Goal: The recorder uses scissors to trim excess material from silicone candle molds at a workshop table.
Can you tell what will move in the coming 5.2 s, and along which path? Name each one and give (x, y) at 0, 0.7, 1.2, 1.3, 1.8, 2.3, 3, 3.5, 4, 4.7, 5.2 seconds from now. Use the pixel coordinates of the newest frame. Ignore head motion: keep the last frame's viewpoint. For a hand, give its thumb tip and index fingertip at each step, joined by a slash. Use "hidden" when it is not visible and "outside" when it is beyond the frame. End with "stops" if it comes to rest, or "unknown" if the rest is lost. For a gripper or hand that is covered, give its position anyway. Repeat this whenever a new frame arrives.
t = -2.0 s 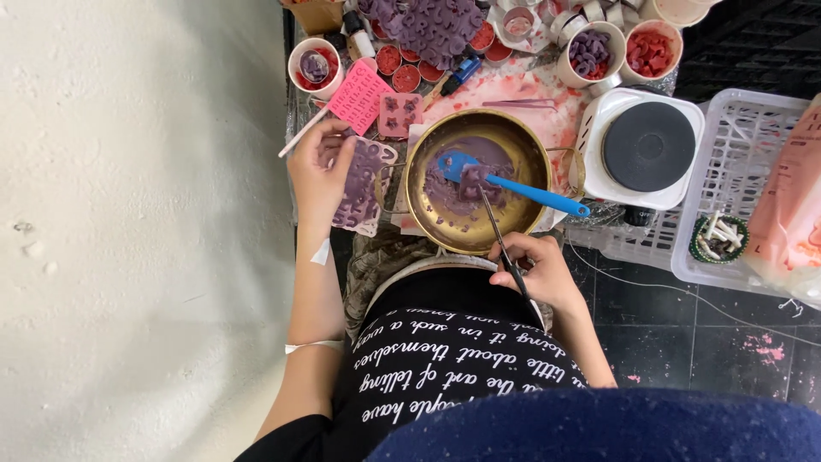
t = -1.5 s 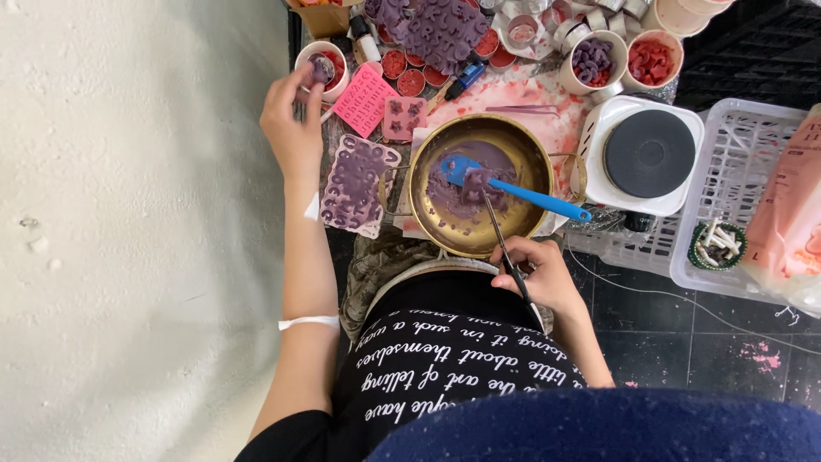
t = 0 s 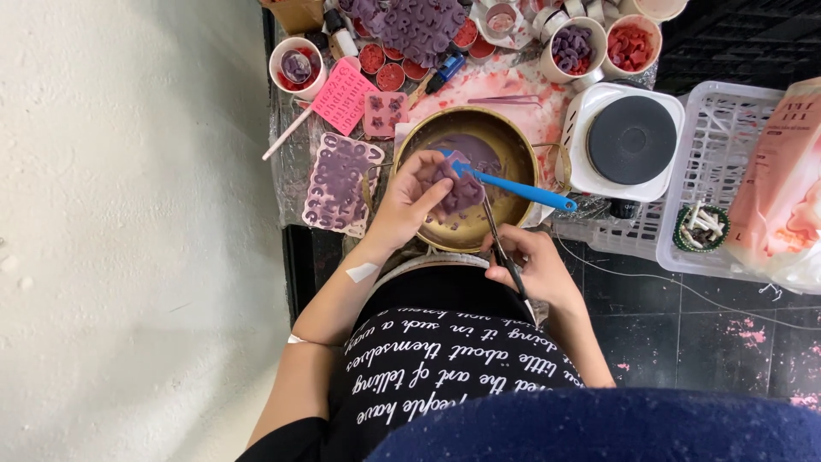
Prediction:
purple molded wax sheet: (458, 185) (449, 179) (454, 179) (458, 181) (457, 182) (454, 180) (455, 182) (454, 183) (453, 179) (454, 166) (462, 165)
left hand: (445, 185)/(446, 161) (458, 188)/(446, 165) (465, 197)/(448, 159) (468, 200)/(454, 162) (469, 199)/(459, 159) (466, 196)/(458, 161) (465, 200)/(458, 162) (467, 203)/(464, 168) (461, 201)/(465, 164) (450, 185)/(457, 166) (453, 184)/(461, 181)

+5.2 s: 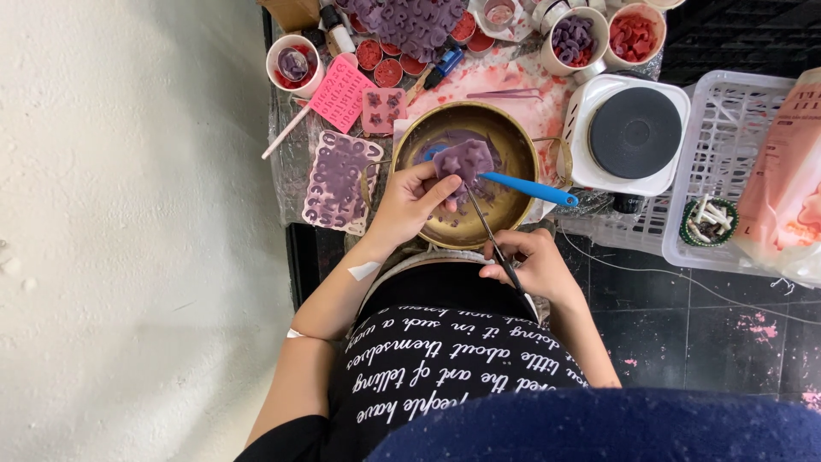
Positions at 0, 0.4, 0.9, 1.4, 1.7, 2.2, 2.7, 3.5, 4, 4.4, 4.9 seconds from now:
black-handled scissors: (494, 244) (496, 247) (501, 250) (503, 252) (503, 254) (501, 254) (524, 234) (514, 190) (496, 232) (493, 231) (489, 236)
purple molded wax sheet: (463, 163) (463, 170) (463, 183) (462, 188) (460, 191) (454, 192) (458, 158) (462, 175) (456, 150) (463, 155) (464, 162)
left hand: (454, 182)/(462, 179) (448, 173)/(458, 184) (452, 186)/(432, 201) (455, 190)/(431, 199) (457, 187)/(444, 199) (459, 184)/(447, 196) (448, 168)/(448, 172) (452, 183)/(463, 167) (441, 168)/(445, 156) (447, 175)/(450, 162) (442, 169)/(450, 161)
right hand: (478, 271)/(490, 256) (484, 279)/(495, 258) (497, 288)/(503, 268) (499, 292)/(505, 271) (498, 293)/(505, 271) (494, 291)/(506, 270) (500, 274)/(502, 248) (486, 210)/(505, 187) (486, 262)/(489, 246) (483, 263)/(486, 249) (482, 268)/(489, 254)

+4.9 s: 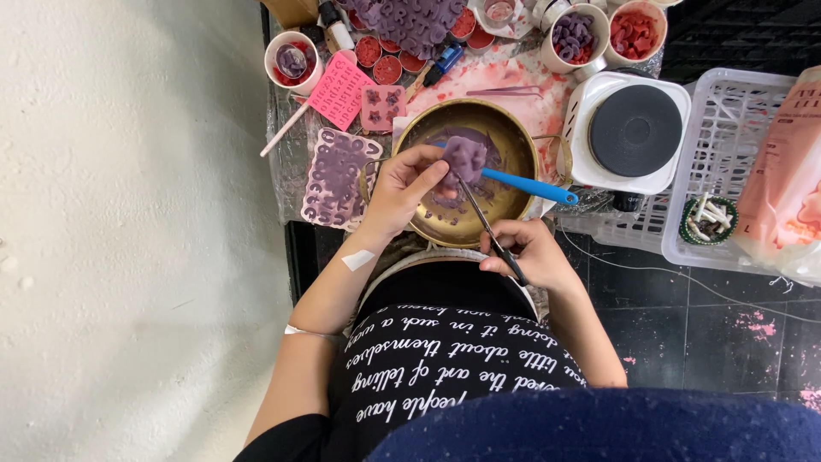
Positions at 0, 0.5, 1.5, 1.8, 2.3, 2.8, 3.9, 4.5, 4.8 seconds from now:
purple molded wax sheet: (463, 159) (467, 165) (468, 167) (474, 172) (471, 186) (482, 179) (473, 178) (468, 186) (467, 182)
left hand: (441, 167)/(450, 159) (446, 170)/(452, 158) (460, 196)/(462, 157) (454, 193)/(457, 166) (455, 197)/(469, 178) (457, 198)/(471, 177) (450, 190)/(460, 173) (454, 196)/(469, 176) (457, 194)/(452, 167)

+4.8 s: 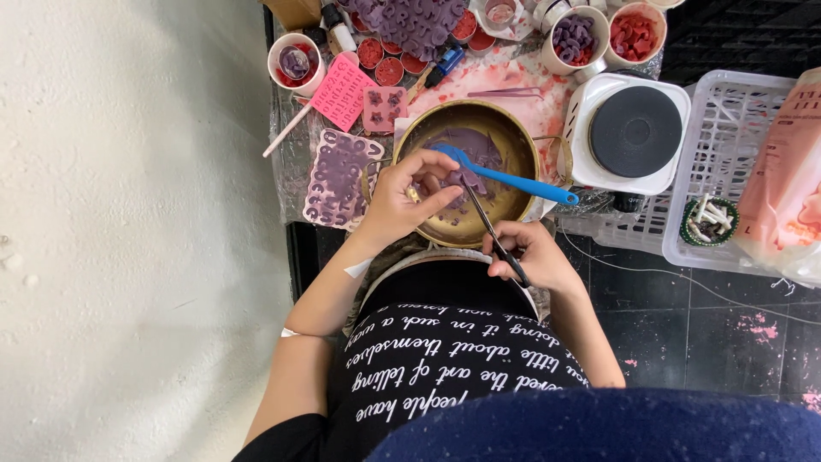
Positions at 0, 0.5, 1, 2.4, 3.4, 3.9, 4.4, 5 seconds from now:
black-handled scissors: (491, 235) (490, 232) (492, 233) (511, 233) (508, 174) (520, 182) (518, 179) (544, 186)
purple molded wax sheet: (467, 181) (473, 179) (455, 186) (452, 199) stops
small purple wax cutout: hidden hidden hidden (464, 192) (464, 215) (463, 199) (461, 204) (289, 60)
left hand: (456, 194)/(452, 167) (465, 196)/(456, 172) (456, 191)/(457, 162) (457, 202)/(464, 182) (455, 223)/(467, 209) (453, 209)/(465, 189) (458, 212)/(461, 196) (306, 68)/(285, 47)
right hand: (487, 272)/(491, 254) (483, 271)/(486, 254) (485, 270)/(490, 251) (499, 276)/(491, 251) (475, 207)/(488, 179) (475, 203)/(493, 179) (474, 208)/(493, 181) (500, 211)/(517, 187)

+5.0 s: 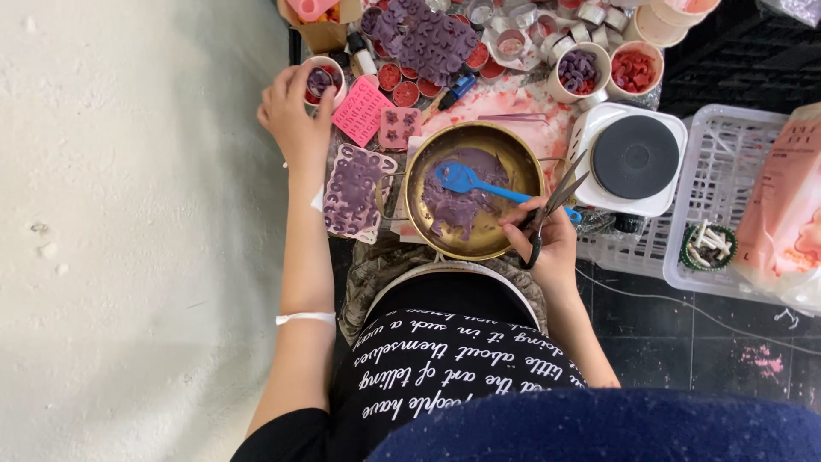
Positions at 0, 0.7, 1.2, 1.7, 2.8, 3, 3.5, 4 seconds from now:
black-handled scissors: (549, 207) (536, 199) (534, 183) (544, 179) (539, 190) (508, 231) (498, 234) (497, 235)
purple molded wax sheet: (457, 213) (473, 207) (469, 202) (467, 205) (444, 166) (450, 157) (458, 152) (470, 164)
left hand: (331, 89)/(314, 70) (463, 220)/(465, 212) (460, 215)/(461, 217) (470, 216)/(469, 189) (443, 181)/(447, 166) (437, 168)/(448, 163) (443, 162)/(454, 158) (456, 174)/(465, 172)
right hand: (507, 229)/(523, 207) (502, 229)/(516, 196) (491, 209)/(518, 176) (488, 213)/(516, 182) (504, 212)/(527, 186) (498, 251)/(497, 225) (492, 267)/(487, 246) (489, 276)/(482, 252)

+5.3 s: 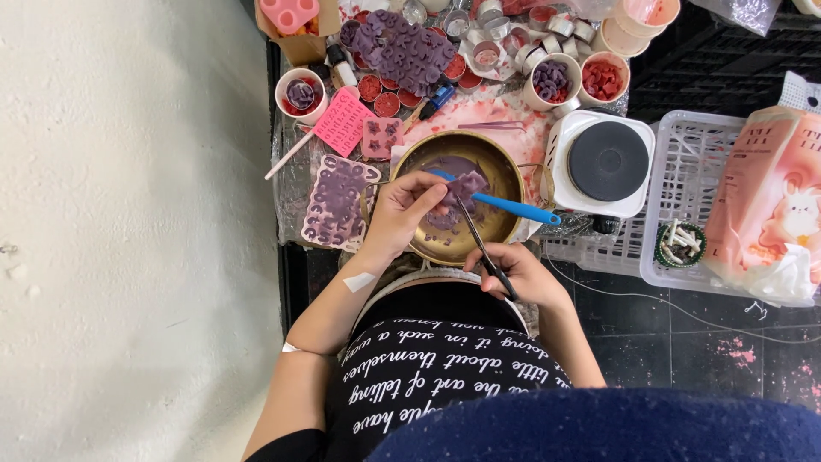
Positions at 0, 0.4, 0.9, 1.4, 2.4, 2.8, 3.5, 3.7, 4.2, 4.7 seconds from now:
purple molded wax sheet: (466, 186) (465, 191) (466, 191) (467, 189) (457, 209) (464, 195) (466, 200) (467, 200) (467, 198) (460, 202)
left hand: (438, 191)/(445, 185) (443, 191)/(449, 193) (441, 192)/(446, 194) (443, 194)/(453, 191) (441, 226)/(456, 212) (444, 217)/(450, 196) (447, 213)/(453, 196) (448, 212)/(456, 194) (455, 216)/(455, 191) (450, 207)/(460, 190)
right hand: (482, 286)/(470, 270) (478, 288)/(470, 274) (470, 283)/(476, 276) (483, 287)/(471, 278) (499, 294)/(487, 285) (501, 289)/(491, 284) (488, 290)/(485, 283) (482, 290)/(481, 284) (481, 285)/(481, 276) (480, 284)/(482, 277)

